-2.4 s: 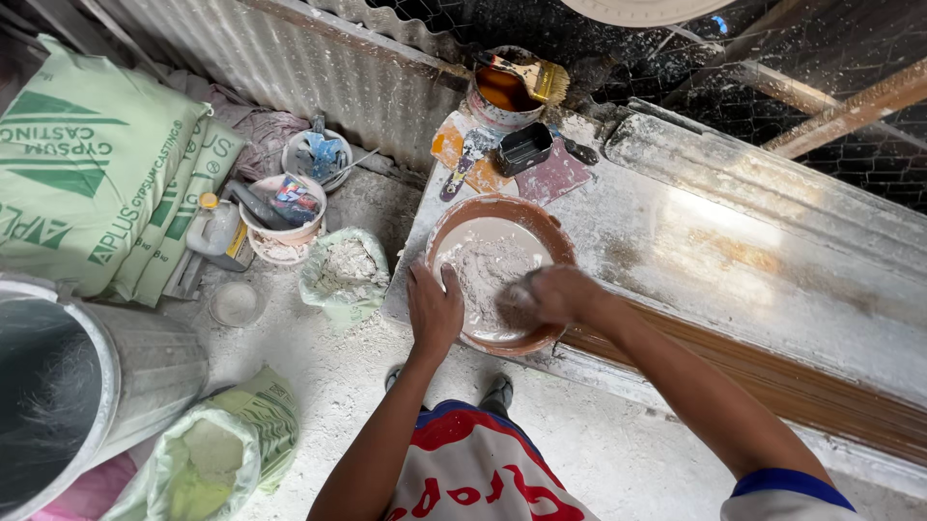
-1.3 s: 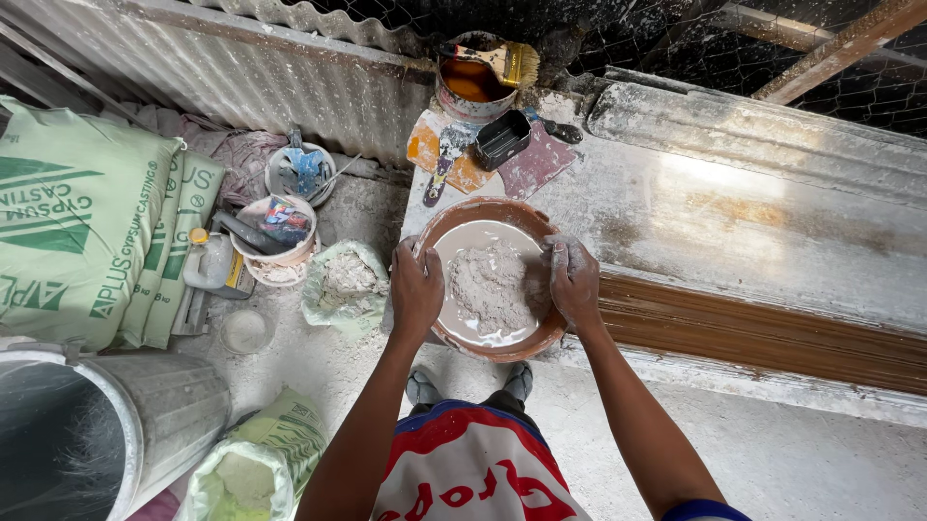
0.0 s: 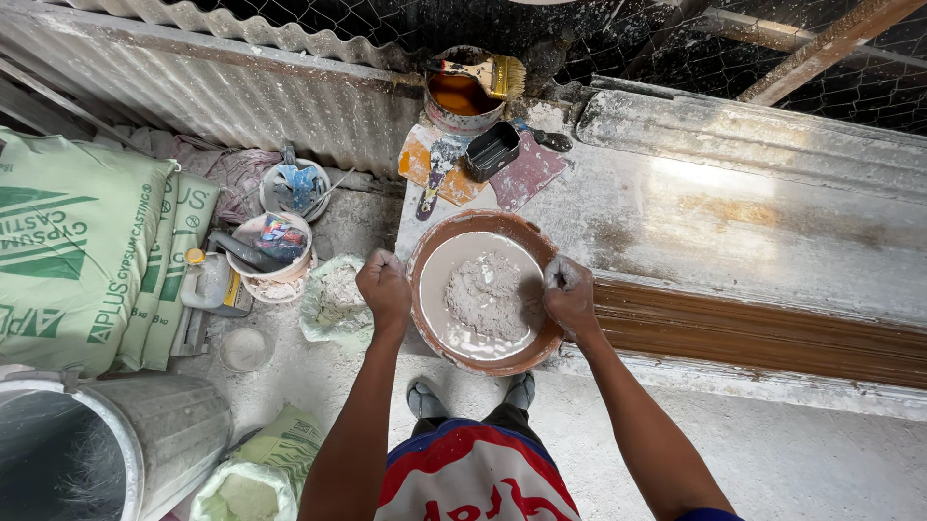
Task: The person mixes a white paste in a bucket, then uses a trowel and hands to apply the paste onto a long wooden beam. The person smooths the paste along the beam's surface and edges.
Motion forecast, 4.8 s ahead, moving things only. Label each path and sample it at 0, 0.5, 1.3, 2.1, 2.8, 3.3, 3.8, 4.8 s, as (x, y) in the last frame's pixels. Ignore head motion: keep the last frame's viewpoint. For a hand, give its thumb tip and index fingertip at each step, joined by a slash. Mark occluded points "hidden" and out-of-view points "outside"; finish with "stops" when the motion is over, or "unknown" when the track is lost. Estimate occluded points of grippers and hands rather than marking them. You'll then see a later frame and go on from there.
orange plastic bucket: (484, 291) (481, 297) (486, 304) (491, 294) (491, 298) (501, 299) (502, 296) (517, 298)
left hand: (389, 268)/(397, 274) (430, 301)/(401, 260) (440, 302)/(410, 265) (415, 292)/(411, 263) (419, 288)/(412, 263) (434, 278)/(419, 259) (433, 278)/(424, 258) (448, 274)/(433, 255)
right hand: (551, 279)/(547, 283) (556, 281)/(556, 254) (561, 289)/(557, 267) (577, 271)/(580, 255) (518, 288)/(520, 259) (491, 268)/(485, 273) (503, 244)/(497, 267) (507, 324)/(507, 290)

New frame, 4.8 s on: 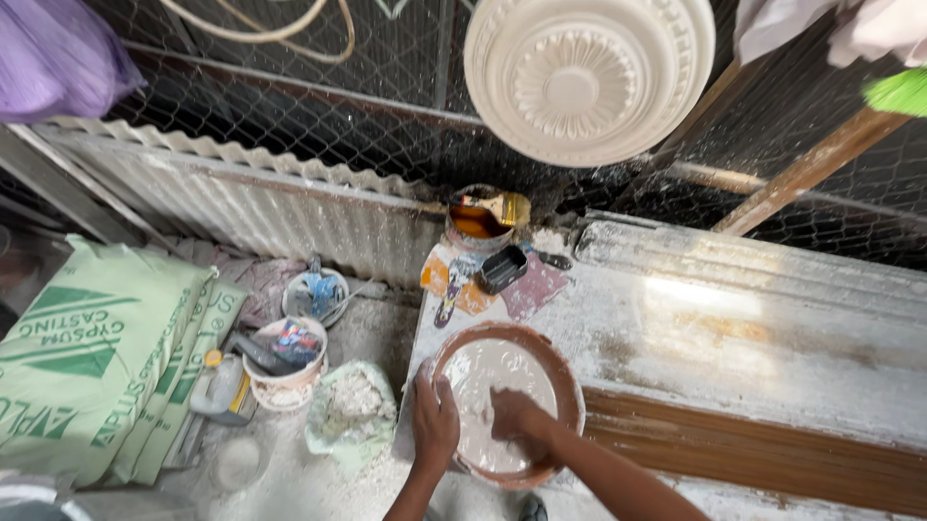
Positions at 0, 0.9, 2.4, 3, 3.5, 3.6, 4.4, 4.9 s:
orange plastic bucket: (505, 404) (519, 381) stops
left hand: (442, 379)/(428, 360) (449, 358)/(431, 347) stops
right hand: (494, 434)/(493, 399) (483, 410)/(482, 411) (485, 398)/(485, 403) (496, 406)/(497, 408) (504, 407)/(505, 409) (503, 411)/(505, 413) (495, 413)/(496, 415) (521, 404)/(521, 407)

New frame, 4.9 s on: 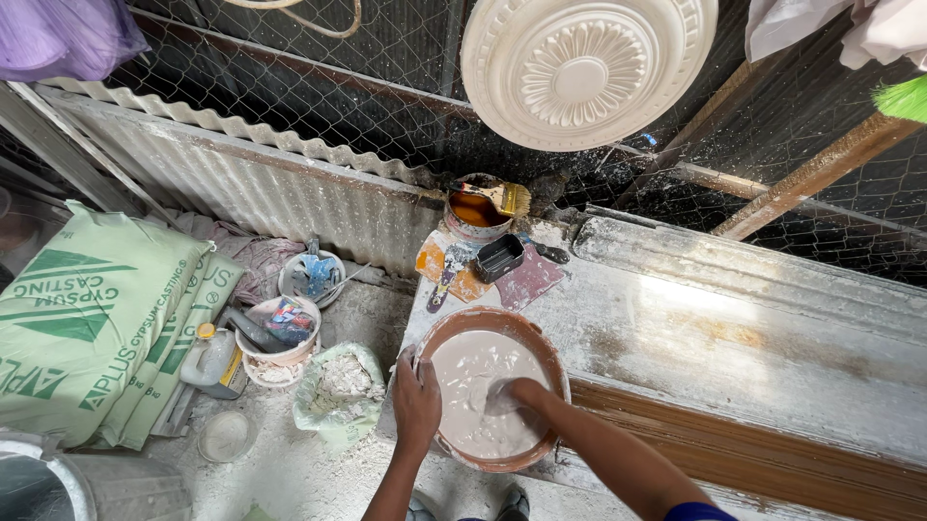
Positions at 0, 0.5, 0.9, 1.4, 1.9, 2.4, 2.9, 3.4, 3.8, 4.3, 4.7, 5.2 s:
right hand: (497, 403)/(497, 406) (487, 399)/(486, 400) (476, 410)/(476, 411) (462, 398)/(461, 400) (485, 398)/(483, 399) (482, 413)/(487, 416) (480, 387)/(482, 391) (481, 412)/(481, 415) (499, 414)/(505, 414) (486, 409)/(490, 406) (499, 424)/(500, 412) (472, 415)/(472, 400)

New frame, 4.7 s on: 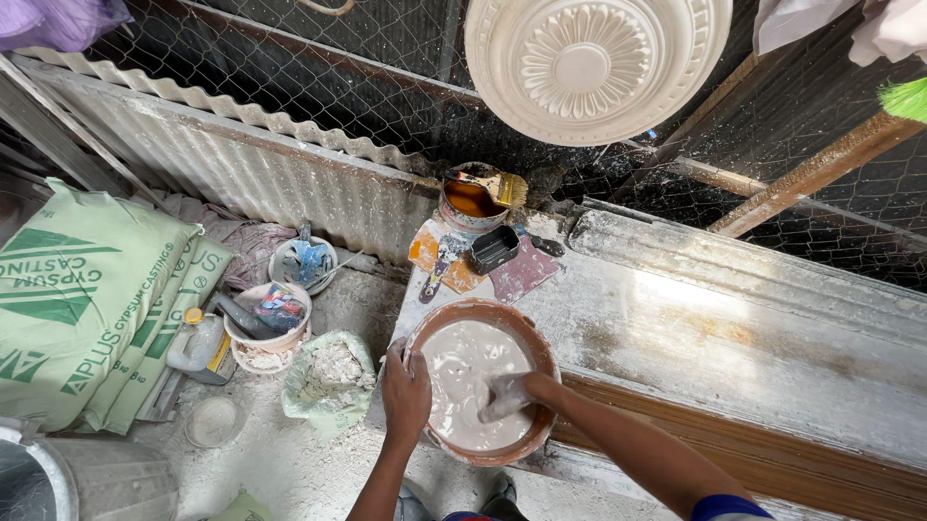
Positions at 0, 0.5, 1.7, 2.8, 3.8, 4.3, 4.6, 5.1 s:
orange plastic bucket: (481, 381) (485, 387) (486, 390) (482, 394) (440, 396) stops
black rectangular scoop container: (491, 249) (491, 249) (491, 249) (491, 249) (491, 249) (475, 267) (415, 257) (322, 358)
left hand: (416, 354)/(404, 340) (417, 359)/(402, 345) (418, 365)/(403, 352) (419, 367)/(407, 352) (434, 297)/(425, 278) (454, 275)/(452, 270) (375, 265)/(377, 258) (321, 371)/(287, 369)
right hand: (491, 419)/(493, 408) (465, 409)/(465, 394) (454, 423)/(456, 414) (462, 394)/(461, 388) (459, 420)/(451, 405) (486, 498)/(480, 489) (439, 404)/(437, 403) (420, 402)/(420, 400)

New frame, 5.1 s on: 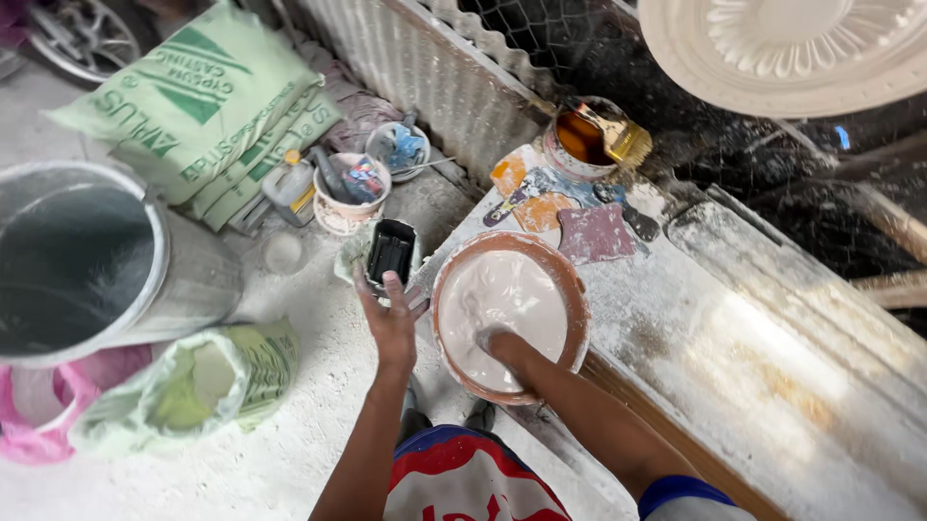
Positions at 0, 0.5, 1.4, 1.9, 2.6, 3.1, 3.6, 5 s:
black rectangular scoop container: (391, 253) (383, 264) (376, 268) (373, 262) (383, 263) (399, 266) stops
left hand: (392, 281)/(362, 272) (413, 268)/(373, 249) (412, 270)/(375, 251) (419, 272)/(381, 247) (426, 276)/(391, 250) (440, 280)/(409, 249) (438, 280)/(404, 250) (431, 277)/(397, 249)
right hand: (479, 338)/(479, 336) (447, 313)/(447, 309) (478, 329)/(479, 310) (468, 324)/(459, 309) (507, 341)/(503, 337) (495, 337)/(503, 321) (471, 329)/(476, 313) (460, 346)/(463, 342)

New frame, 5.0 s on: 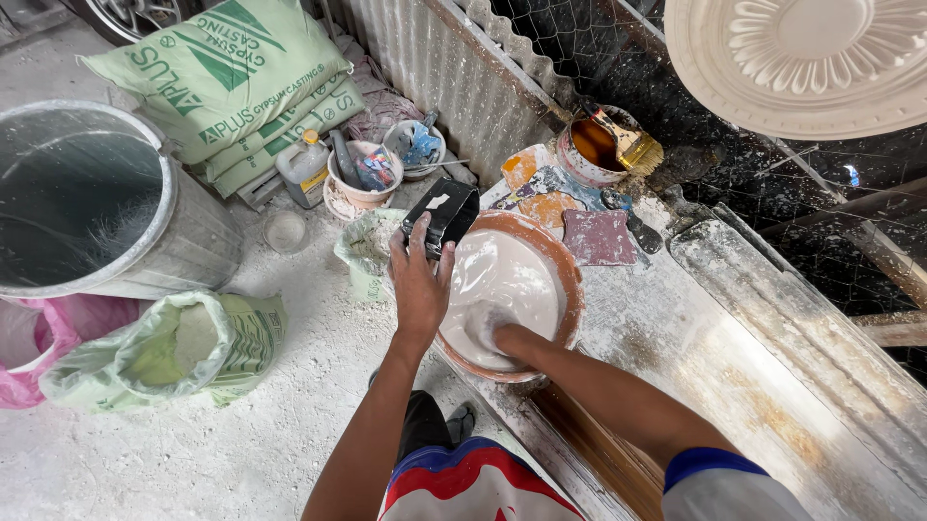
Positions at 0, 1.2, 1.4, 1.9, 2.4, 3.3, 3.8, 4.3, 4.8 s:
black rectangular scoop container: (442, 213) (440, 215) (440, 215) (445, 218) (449, 227) (430, 269) (455, 220) (544, 268) (548, 346)
left hand: (451, 248)/(423, 214) (451, 249)/(425, 215) (450, 249)/(422, 216) (454, 252)/(427, 220) (456, 263)/(443, 223) (445, 254)/(436, 248) (430, 218)/(430, 199) (511, 267)/(517, 255) (527, 340)/(531, 324)
right hand: (460, 330)/(463, 328) (461, 331)/(466, 322) (474, 335)/(474, 329) (504, 267)/(513, 285) (509, 282)/(501, 268) (677, 498)/(677, 488) outside outside outside

